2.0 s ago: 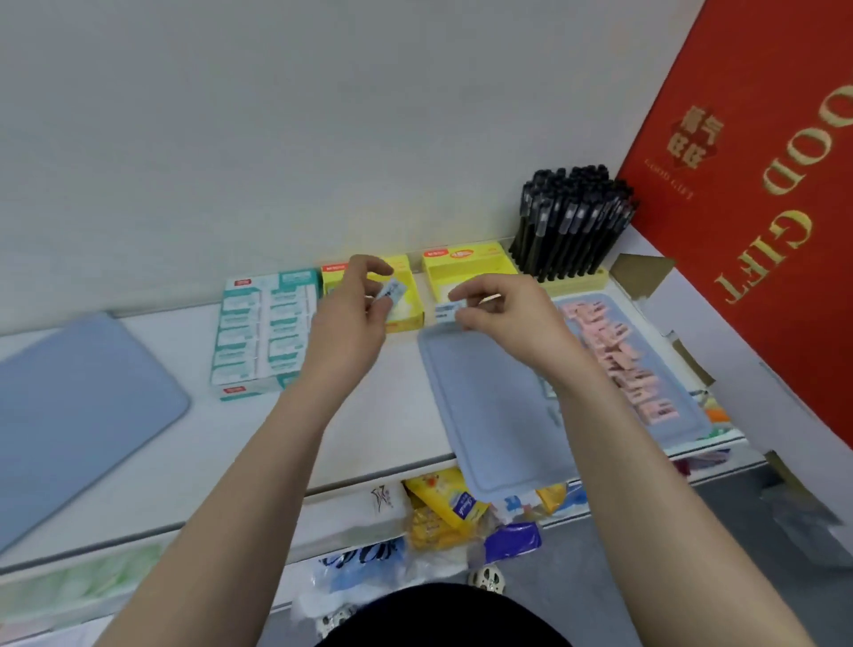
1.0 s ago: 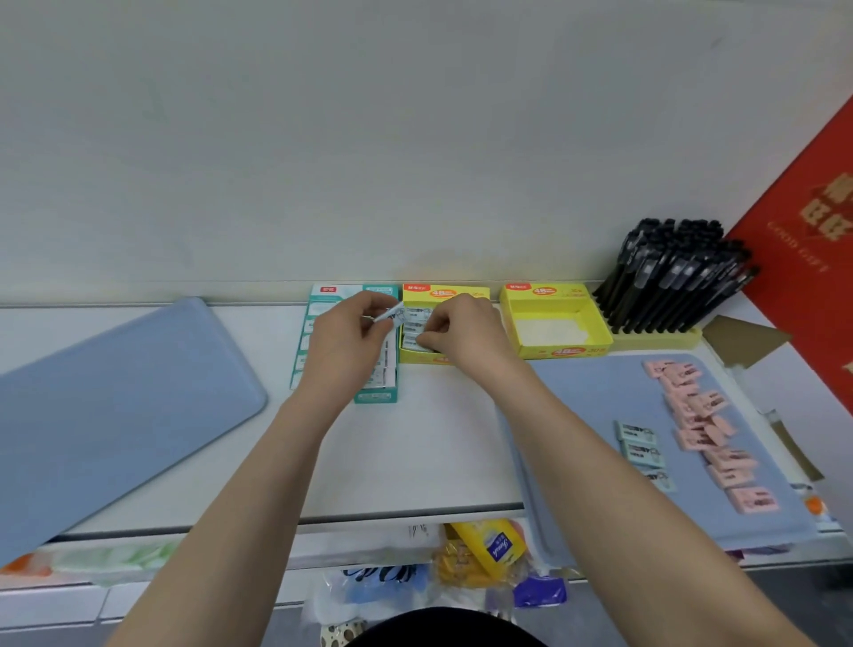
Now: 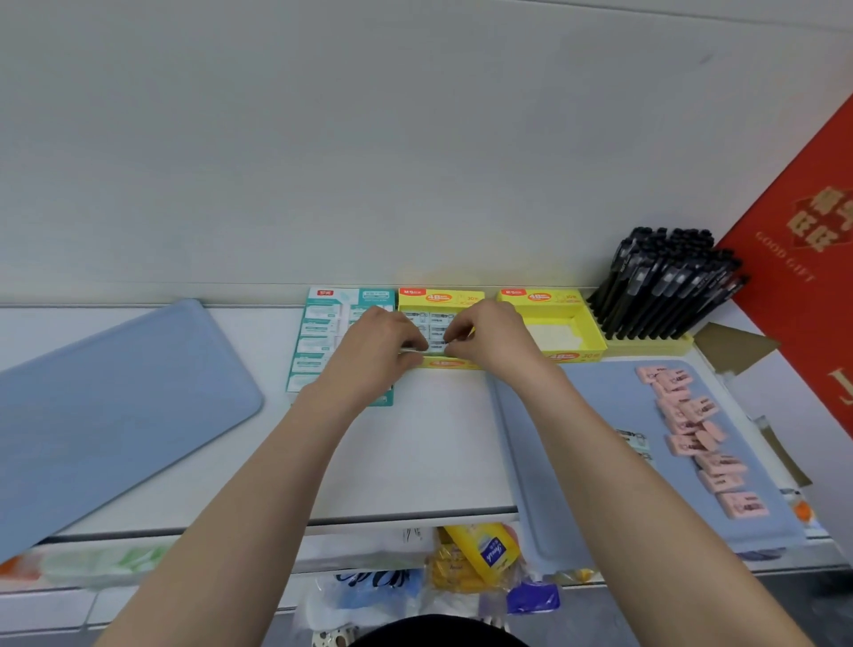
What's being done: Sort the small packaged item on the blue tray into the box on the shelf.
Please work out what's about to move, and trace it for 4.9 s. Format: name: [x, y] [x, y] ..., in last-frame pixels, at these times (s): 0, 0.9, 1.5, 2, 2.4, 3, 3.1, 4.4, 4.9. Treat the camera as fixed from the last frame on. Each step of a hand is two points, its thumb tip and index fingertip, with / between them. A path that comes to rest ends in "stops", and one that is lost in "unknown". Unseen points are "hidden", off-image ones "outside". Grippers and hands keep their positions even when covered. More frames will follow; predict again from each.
light blue eraser: [633, 439] [632, 438] [639, 376] [443, 315] [410, 311] hidden hidden hidden hidden
light blue eraser: [639, 461] [639, 461] [621, 438] [390, 329] [369, 321] [450, 311] [440, 314] hidden hidden
light blue eraser: [649, 488] [649, 488] [649, 488] hidden hidden hidden hidden [568, 412] [414, 327]
left hand: [423, 347]/[430, 338] [585, 431]/[593, 419] [617, 442]/[608, 421] [394, 335]/[383, 321] [376, 325]/[366, 312] [412, 319]/[418, 302] [412, 318]/[418, 302] [420, 347]/[425, 321] [398, 352]/[398, 346]
right hand: [451, 349]/[445, 343] [631, 449]/[637, 431] [652, 380]/[643, 366] [461, 315]/[454, 308] [413, 312]/[414, 305] [459, 306]/[457, 301] [449, 308]/[446, 306] [582, 424]/[573, 403] [423, 338]/[414, 320]

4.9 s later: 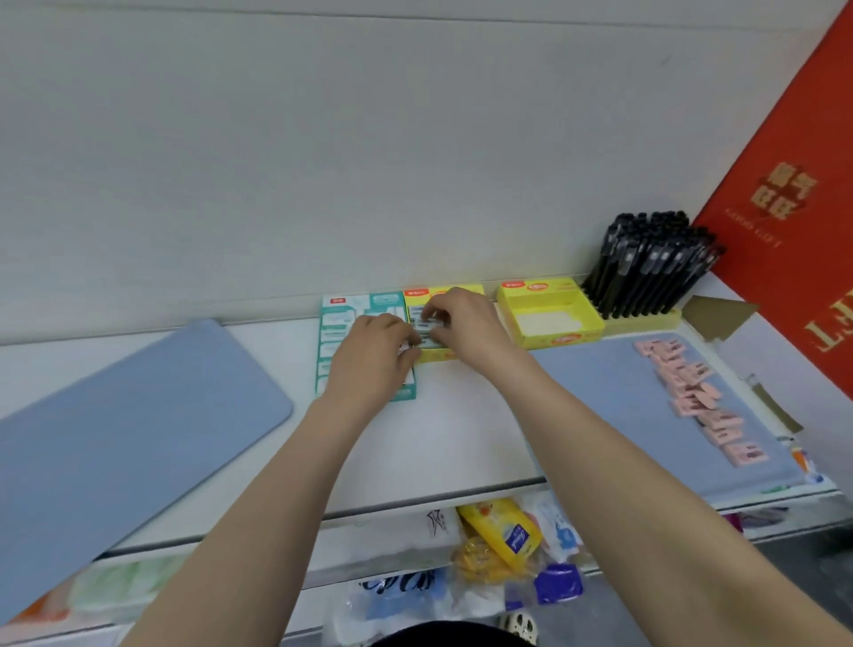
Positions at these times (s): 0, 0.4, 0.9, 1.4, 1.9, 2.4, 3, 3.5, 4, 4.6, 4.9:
pink eraser: hidden hidden [655, 348] [688, 341] [613, 307] [523, 312] [515, 311] hidden hidden [503, 313] [503, 313]
pink eraser: hidden hidden hidden [653, 346] [580, 313] [476, 313] [481, 307] [503, 313] [520, 309] [506, 323] [511, 322]
left hand: [414, 348]/[413, 343] [413, 338]/[413, 335] [589, 351]/[599, 331] [651, 352]/[642, 344] [587, 311]/[574, 312] [468, 312]/[466, 305] [475, 304]/[476, 299] [489, 313]/[489, 307] [503, 314]/[496, 297] [510, 337]/[496, 307] [510, 336]/[495, 307]
right hand: [436, 333]/[425, 318] [460, 324]/[447, 314] [682, 344]/[653, 334] [679, 343]/[678, 335] [622, 310]/[615, 297] [531, 306]/[519, 303] [523, 313]/[519, 307] [533, 302]/[515, 300] [535, 310]/[534, 301] [515, 332]/[512, 318] [531, 315]/[526, 315]

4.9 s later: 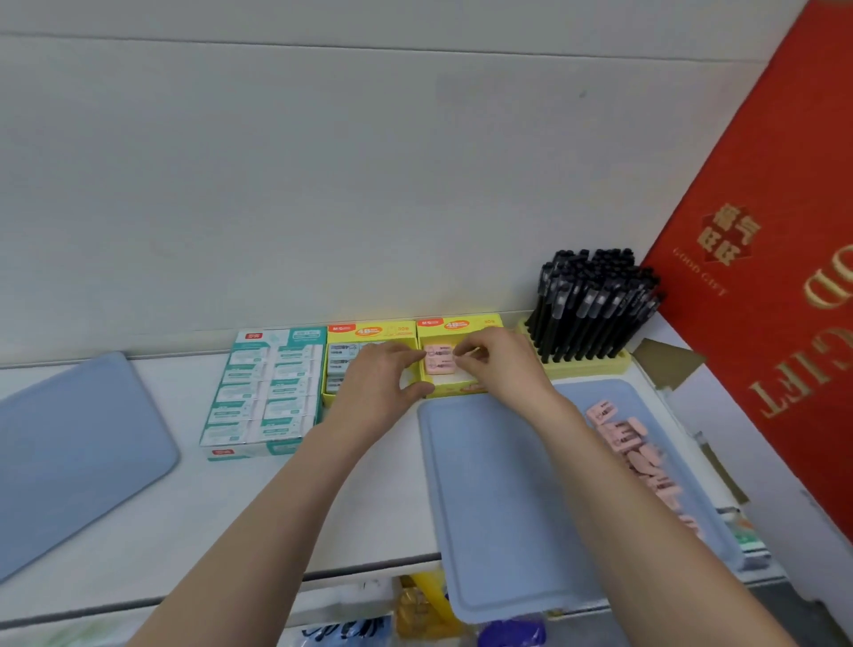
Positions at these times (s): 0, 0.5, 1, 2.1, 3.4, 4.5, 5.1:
pink eraser: hidden hidden [629, 403] [461, 356] [443, 377] stops
pink eraser: [601, 412] [601, 412] hidden [380, 368] [418, 363] [462, 349] [467, 353]
left hand: [433, 382]/[423, 348] [535, 405]/[550, 385] [570, 428]/[582, 411] [378, 378]/[387, 347] [415, 371]/[420, 341] [439, 372]/[440, 370] [530, 401]/[537, 390]
right hand: [460, 358]/[455, 357] [639, 420]/[626, 411] [634, 410]/[634, 392] [454, 363]/[456, 358] [439, 343]/[437, 341] [486, 352]/[472, 353] [593, 436]/[606, 417]

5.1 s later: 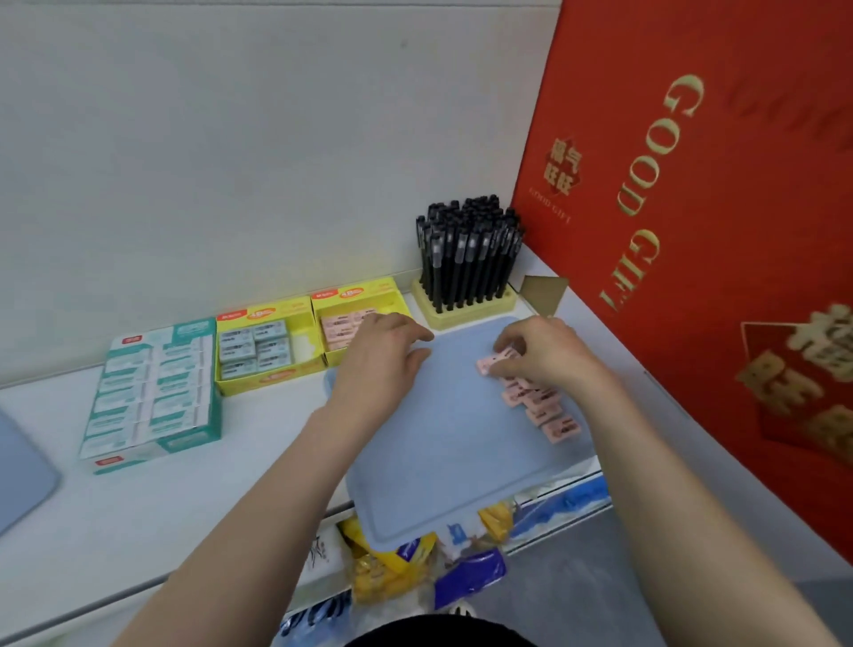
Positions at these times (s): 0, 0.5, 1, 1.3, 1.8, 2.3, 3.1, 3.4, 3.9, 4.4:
pink eraser: [504, 358] [520, 324] [387, 312] [361, 325] [363, 318] [366, 324] [366, 324] [366, 324] [366, 324] hidden
pink eraser: hidden [487, 365] [329, 334] [323, 343] [325, 340] [364, 334] [370, 335] [370, 335] [370, 335] hidden
pink eraser: hidden hidden hidden hidden hidden hidden hidden hidden [525, 370] [483, 337]
pink eraser: hidden hidden hidden hidden hidden hidden hidden hidden [506, 374] [436, 342]
left hand: [423, 347]/[429, 336] [480, 362]/[480, 348] [327, 340]/[323, 324] [318, 345]/[317, 327] [321, 341]/[320, 321] [338, 345]/[343, 335] [333, 353]/[341, 347] [393, 353]/[402, 330] [513, 381]/[513, 356] [434, 346]/[432, 331]
right hand: [484, 367]/[496, 349] [504, 330]/[509, 320] [394, 313]/[385, 310] [374, 323]/[365, 317] [364, 308]/[358, 312] [384, 322]/[377, 323] [388, 320]/[380, 321] [529, 343]/[520, 330] [525, 376]/[513, 362] [484, 353]/[478, 334]

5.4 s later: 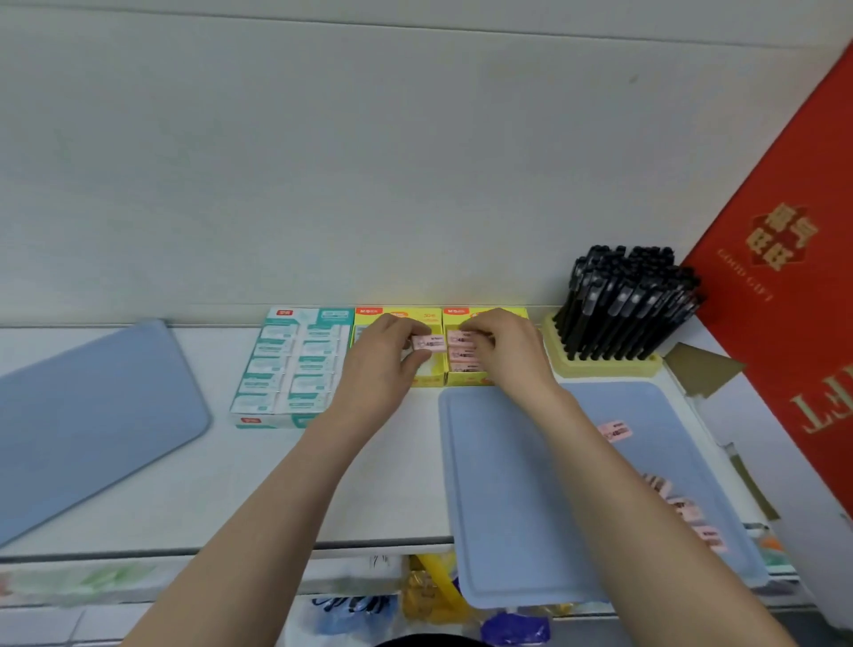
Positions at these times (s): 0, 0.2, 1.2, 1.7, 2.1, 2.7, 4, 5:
pink eraser: [428, 343] [457, 338] [490, 339] [490, 339] [490, 339] hidden hidden hidden
pink eraser: hidden hidden hidden [616, 431] [578, 382] [460, 345] hidden hidden
pink eraser: [613, 431] [613, 431] [613, 431] [620, 464] [566, 441] [408, 361] [485, 349] hidden
pink eraser: [657, 486] [657, 486] [657, 486] [657, 486] [657, 486] hidden hidden [622, 474]
pink eraser: [685, 510] [685, 510] [685, 510] [685, 510] [685, 510] hidden hidden [645, 488]
left hand: [425, 348]/[426, 331] [454, 345]/[454, 324] [460, 353]/[468, 343] [612, 462]/[598, 425] [552, 433]/[553, 417] [404, 358]/[402, 344] [463, 363]/[463, 356] [612, 482]/[627, 448]
right hand: [479, 335]/[462, 329] [468, 343]/[463, 327] [545, 352]/[531, 338] [636, 440]/[614, 408] [578, 391]/[580, 380] [468, 359]/[459, 349] [493, 354]/[491, 340] [633, 506]/[639, 461]

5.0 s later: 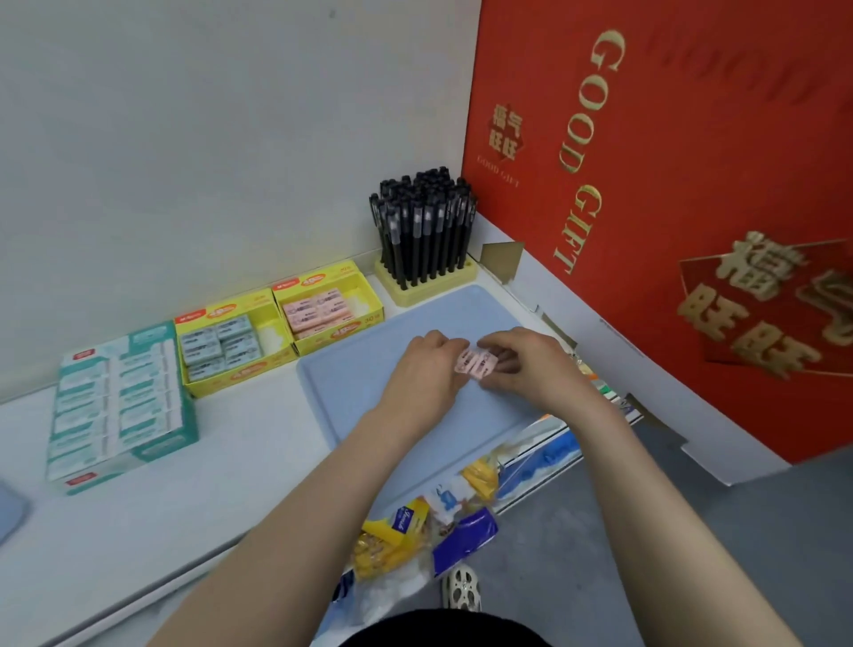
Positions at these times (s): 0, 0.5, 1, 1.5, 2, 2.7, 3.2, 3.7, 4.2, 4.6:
pink eraser: [467, 362] [403, 359] [363, 373] [267, 348] [264, 345] [334, 293] hidden hidden hidden hidden
pink eraser: [485, 364] [459, 350] [415, 336] [318, 302] [307, 327] hidden hidden hidden hidden hidden
left hand: [463, 371]/[466, 341] [398, 370]/[397, 341] [358, 373]/[355, 366] [261, 347]/[267, 341] [256, 342]/[261, 335] [283, 331]/[288, 310] [297, 332]/[310, 318] [324, 344]/[338, 330] [401, 373]/[411, 355] [309, 349]/[314, 322]
right hand: [482, 382]/[477, 346] [470, 344]/[455, 324] [413, 339]/[409, 335] [324, 306]/[308, 285] [316, 327]/[302, 326] [348, 286]/[339, 285] [339, 315]/[334, 314] [424, 312]/[417, 309] [490, 379]/[496, 361] [375, 331]/[371, 304]

